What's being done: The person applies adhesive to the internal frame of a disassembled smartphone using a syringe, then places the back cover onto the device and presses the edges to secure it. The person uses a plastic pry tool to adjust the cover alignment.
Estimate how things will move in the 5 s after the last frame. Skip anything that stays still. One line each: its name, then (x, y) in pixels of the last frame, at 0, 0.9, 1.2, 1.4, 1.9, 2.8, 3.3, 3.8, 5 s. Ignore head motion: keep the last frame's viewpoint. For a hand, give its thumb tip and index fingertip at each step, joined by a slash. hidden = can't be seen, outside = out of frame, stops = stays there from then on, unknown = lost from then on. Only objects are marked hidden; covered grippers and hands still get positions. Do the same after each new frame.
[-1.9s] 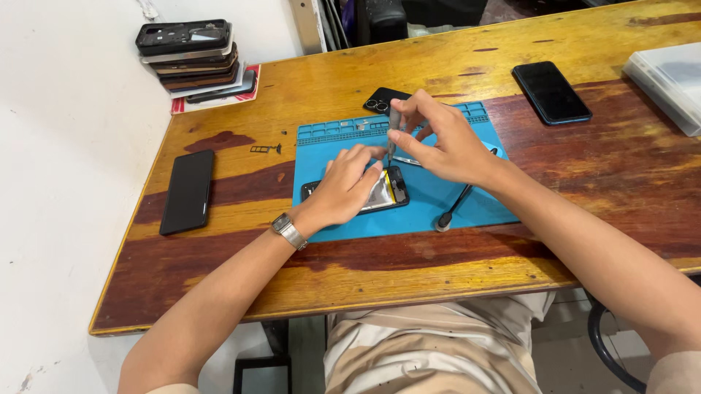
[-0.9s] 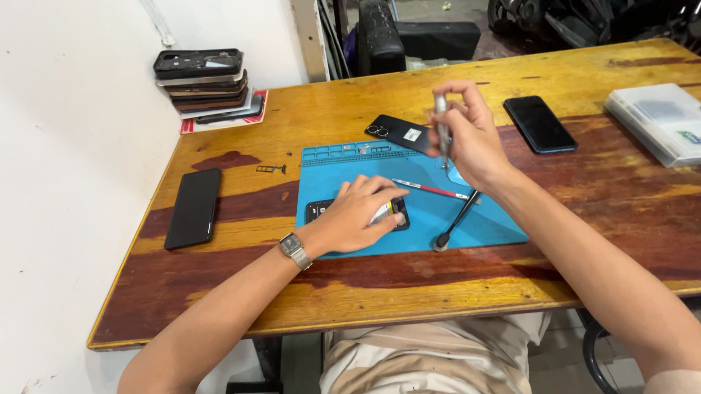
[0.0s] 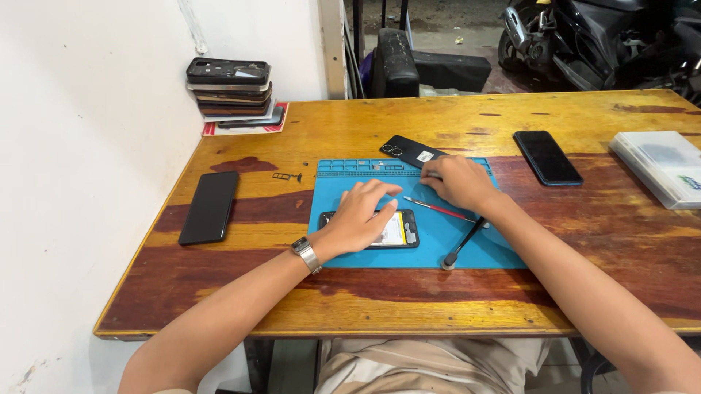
silver precision screwdriver: (429, 175) (416, 186) (427, 170) (434, 166) (440, 141) (435, 156) (429, 157) (413, 191) (413, 202)
left hand: (395, 204)/(399, 192) (390, 186)/(400, 189) (383, 180)/(391, 183) (385, 182)/(391, 188) (385, 183)/(393, 188) (386, 184)/(397, 189) (397, 192)/(405, 197) (403, 198)/(403, 230) (402, 203)/(407, 238)
right hand: (425, 182)/(429, 180) (398, 185)/(399, 183) (416, 172)/(408, 151) (427, 164)/(425, 136) (436, 153)/(457, 115) (427, 168)/(462, 135) (422, 169)/(451, 132) (410, 205)/(416, 165) (414, 216)/(416, 180)

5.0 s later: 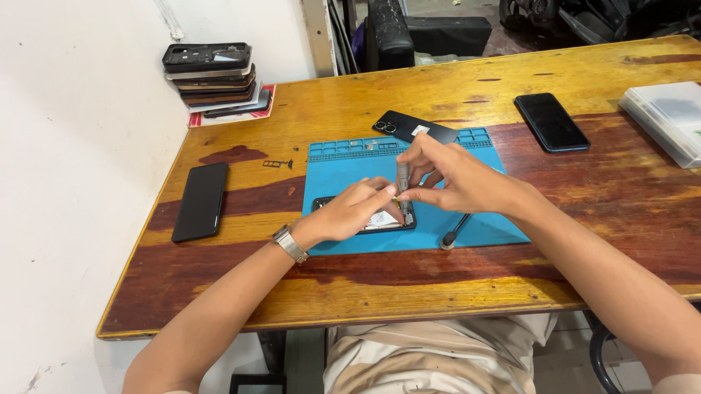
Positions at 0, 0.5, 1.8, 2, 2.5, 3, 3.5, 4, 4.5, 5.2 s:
silver precision screwdriver: (403, 185) (404, 192) (403, 191) (402, 193) (402, 195) (398, 193) (424, 140) (463, 136) (458, 144) (457, 146)
left hand: (392, 187)/(401, 222) (385, 182)/(399, 201) (384, 183)/(396, 198) (385, 183)/(396, 197) (385, 184)/(392, 201) (385, 185)/(394, 197) (364, 186)/(363, 176) (387, 205)/(382, 196) stops
right hand: (405, 200)/(405, 161) (410, 196)/(418, 178) (405, 193)/(424, 181) (407, 194)/(423, 182) (408, 200)/(417, 179) (402, 211)/(395, 177) (423, 147)/(407, 106) (459, 147)/(465, 143) (459, 156)/(457, 150) (455, 155)/(458, 151)

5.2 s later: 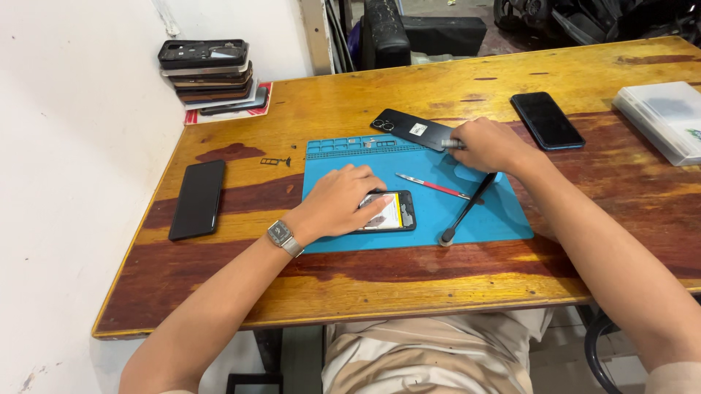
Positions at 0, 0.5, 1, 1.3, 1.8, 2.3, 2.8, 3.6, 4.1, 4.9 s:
silver precision screwdriver: (455, 144) (422, 147) (406, 161) (412, 141) (424, 148) (420, 154) (418, 156) (405, 159) stops
left hand: (386, 201)/(380, 193) (392, 191)/(383, 168) (381, 178)/(381, 173) (384, 181)/(380, 180) (385, 187)/(381, 183) (387, 188)/(383, 185) (388, 185)/(385, 182) (390, 176)/(402, 191) (393, 179)/(404, 193) (390, 178)/(402, 185)
right hand: (453, 154)/(455, 150) (406, 158)/(411, 164) (403, 167)/(387, 172) (409, 158)/(405, 101) (414, 158)/(442, 122) (410, 162)/(441, 131) (404, 170)/(424, 133) (403, 168)/(397, 133) (408, 166)/(406, 139) (405, 172)/(412, 152)

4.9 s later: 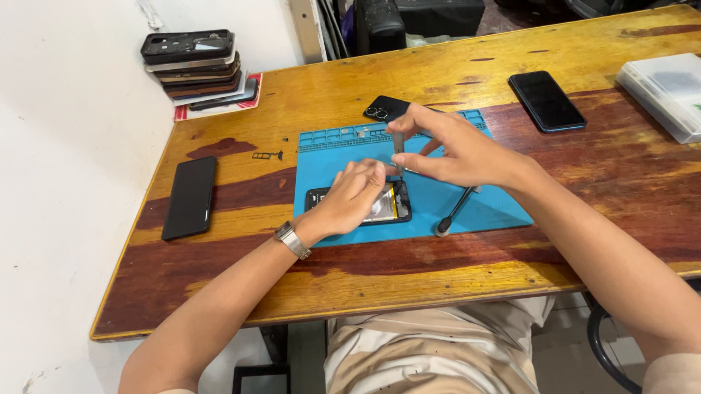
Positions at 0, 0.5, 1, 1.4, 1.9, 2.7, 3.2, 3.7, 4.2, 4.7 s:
silver precision screwdriver: (399, 151) (403, 149) (469, 80) (478, 113) (463, 116) (411, 153) (417, 143) (411, 168) (401, 155) (396, 156)
left hand: (381, 168)/(395, 174) (382, 169)/(395, 171) (385, 174)/(398, 175) (386, 174)/(398, 176) (385, 172)/(399, 174) (383, 159)/(392, 157) (376, 157)/(383, 156) (373, 182)/(374, 177) (367, 200)/(361, 196) (364, 200)/(362, 193)
right hand: (395, 161)/(402, 140) (400, 156)/(400, 131) (462, 94)/(462, 58) (470, 132)/(479, 123) (468, 133)/(479, 122) (398, 163)/(392, 153) (390, 161)/(401, 152) (406, 181)/(405, 175) (398, 167)/(389, 151) (393, 167)/(385, 153)

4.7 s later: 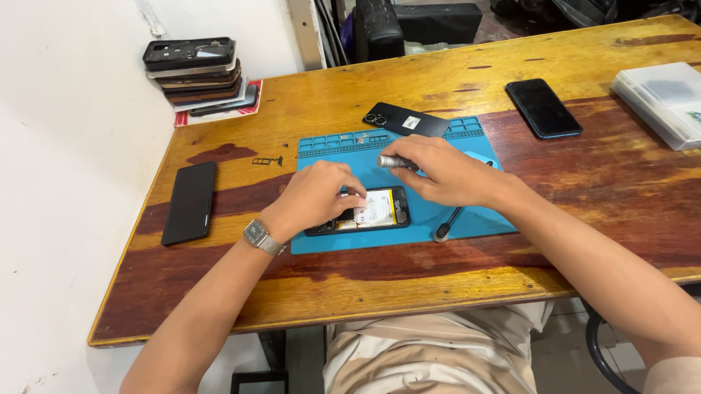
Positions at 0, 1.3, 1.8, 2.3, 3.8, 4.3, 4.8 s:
silver precision screwdriver: (396, 162) (398, 163) (399, 166) (422, 140) (420, 142) (419, 143) (404, 147)
left hand: (364, 206)/(363, 198) (357, 191)/(350, 190) (370, 199)/(364, 198) (382, 179)/(384, 189) (382, 177)/(385, 187) (380, 176)/(387, 186) (387, 178)/(397, 189)
right hand: (393, 174)/(386, 160) (398, 175)/(387, 160) (398, 177)/(386, 160) (413, 143)/(445, 106) (413, 148)/(443, 114) (411, 150)/(442, 118) (394, 158)/(400, 123)

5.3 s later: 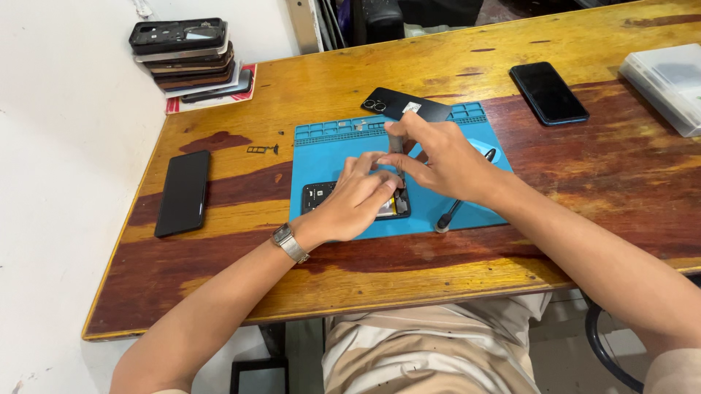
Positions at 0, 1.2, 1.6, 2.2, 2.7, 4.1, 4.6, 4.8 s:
silver precision screwdriver: (396, 153) (403, 153) (406, 147) (405, 148) (400, 152) (459, 117) (454, 123) (449, 122)
right hand: (386, 161)/(389, 129) (398, 150)/(404, 128) (400, 144)/(410, 121) (400, 145)/(409, 123) (398, 153)/(410, 136) (451, 128)/(438, 120) (448, 134)/(436, 128) (439, 132)/(444, 129)

